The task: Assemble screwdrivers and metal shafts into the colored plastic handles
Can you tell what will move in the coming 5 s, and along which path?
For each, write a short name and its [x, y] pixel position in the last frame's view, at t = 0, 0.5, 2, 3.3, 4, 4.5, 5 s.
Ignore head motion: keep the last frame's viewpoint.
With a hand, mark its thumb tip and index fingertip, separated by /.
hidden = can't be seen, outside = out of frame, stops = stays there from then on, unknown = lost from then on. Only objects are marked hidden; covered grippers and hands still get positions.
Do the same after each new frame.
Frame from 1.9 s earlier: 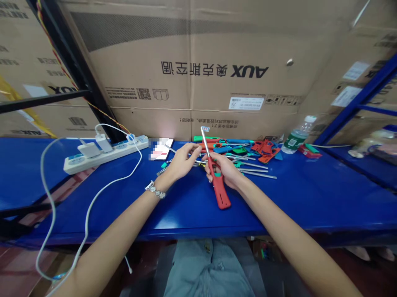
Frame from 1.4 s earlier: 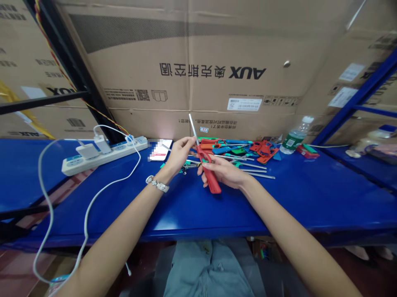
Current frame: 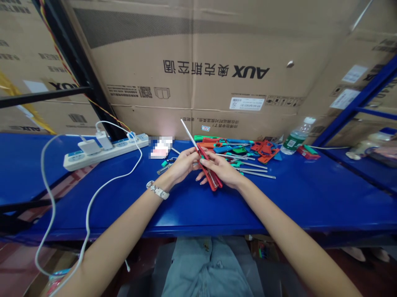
red plastic lighter handle: [210, 172] [209, 169] [215, 165] [213, 152] [211, 151] [215, 163] [246, 153]
metal shaft with igniter parts: [189, 134] [184, 136] [166, 130] [173, 149] [170, 145] hidden hidden
left hand: [205, 156]/[207, 153] [202, 148]/[201, 148] [187, 136]/[188, 142] [195, 152]/[194, 161] [195, 147]/[193, 151] [209, 143]/[214, 151] unknown
right hand: [199, 162]/[196, 153] [200, 161]/[199, 155] [210, 154]/[206, 157] [207, 159]/[209, 157] [207, 158]/[208, 156] [212, 152]/[209, 153] [239, 150]/[238, 142]

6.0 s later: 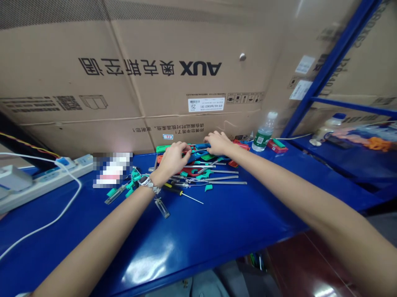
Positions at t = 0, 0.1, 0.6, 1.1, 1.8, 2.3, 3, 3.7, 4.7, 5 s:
blue lighter with metal shaft: [198, 148] [197, 148] [185, 141] [147, 162] [152, 220] [175, 214] [178, 193] [168, 193] [173, 193] [171, 194]
black and yellow screwdriver: [176, 190] [176, 190] [176, 190] [176, 190] [187, 162] [183, 164] [176, 151] [163, 156] stops
left hand: [189, 152]/[190, 153] [190, 156]/[190, 155] [186, 149]/[183, 139] [142, 167]/[139, 160] [125, 239]/[122, 239] [161, 215]/[164, 211] [170, 195]/[173, 183] [168, 194]/[169, 184] [168, 194]/[170, 186] [166, 192]/[167, 182]
right hand: [208, 149]/[205, 144] [206, 148]/[203, 145] [193, 143]/[189, 142] [178, 168]/[172, 158] [189, 172]/[198, 173] [181, 176]/[192, 174] [164, 162]/[178, 160] [150, 170]/[159, 160] [146, 175]/[158, 171] [150, 173]/[154, 172]

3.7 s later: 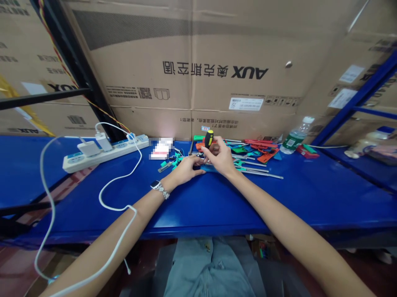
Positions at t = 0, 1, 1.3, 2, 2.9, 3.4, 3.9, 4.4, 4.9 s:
black and yellow screwdriver: [208, 139] [208, 140] [208, 140] [205, 139] [197, 141] stops
left hand: [205, 172]/[206, 165] [206, 172]/[207, 167] [205, 170]/[205, 162] [213, 141]/[203, 138] [205, 137]/[204, 134] [204, 138]/[203, 135] [203, 137]/[201, 136] stops
right hand: [200, 148]/[204, 142] [199, 151]/[204, 151] [201, 150]/[200, 151] [196, 149]/[204, 149] [188, 153]/[197, 155] [190, 151]/[200, 154] [190, 152]/[202, 154] [191, 150]/[202, 153] [190, 150]/[196, 149]

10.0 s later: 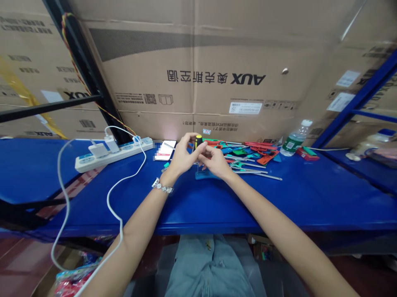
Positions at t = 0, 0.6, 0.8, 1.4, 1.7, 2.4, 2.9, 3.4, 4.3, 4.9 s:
black and yellow screwdriver: [198, 143] [203, 143] [202, 143] [201, 142] [202, 143] [201, 142] [203, 144] [206, 142] [222, 140] [223, 146]
left hand: [204, 143]/[201, 139] [202, 143]/[205, 137] [207, 145]/[203, 140] [207, 142]/[203, 136] [205, 142]/[204, 139] [207, 142]/[203, 137] [201, 141]/[199, 142] [199, 172]/[203, 166] [203, 169]/[199, 169] [201, 169]/[201, 170]
right hand: [192, 155]/[199, 158] [197, 153]/[200, 155] [196, 155]/[204, 153] [195, 154]/[202, 156] [195, 155]/[200, 154] [196, 153]/[202, 155] [195, 154]/[199, 155] [196, 148]/[196, 149] [212, 142]/[212, 146] [212, 146]/[215, 150]

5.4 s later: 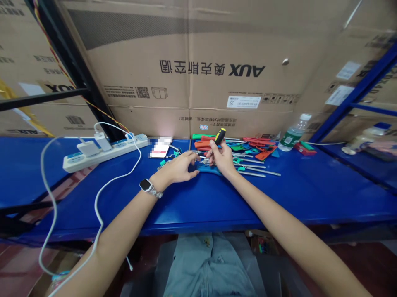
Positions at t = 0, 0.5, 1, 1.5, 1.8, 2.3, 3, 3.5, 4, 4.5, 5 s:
black and yellow screwdriver: [220, 137] [208, 141] [206, 141] [207, 140] [204, 141] [205, 140] [199, 139] [202, 140] [206, 141] stops
left hand: [198, 171]/[200, 164] [203, 174]/[202, 169] [203, 173]/[202, 168] [199, 160]/[202, 154] [202, 162]/[204, 165] [204, 162]/[202, 163] [204, 159]/[196, 162] [201, 160]/[204, 163] [204, 161]/[202, 164] [202, 162]/[205, 164] [203, 169]/[203, 162]
right hand: [209, 140]/[210, 144] [198, 149]/[200, 150] [196, 151]/[199, 150] [199, 151]/[199, 149] [198, 153]/[195, 151] [198, 149]/[202, 151] [197, 152]/[201, 151] stops

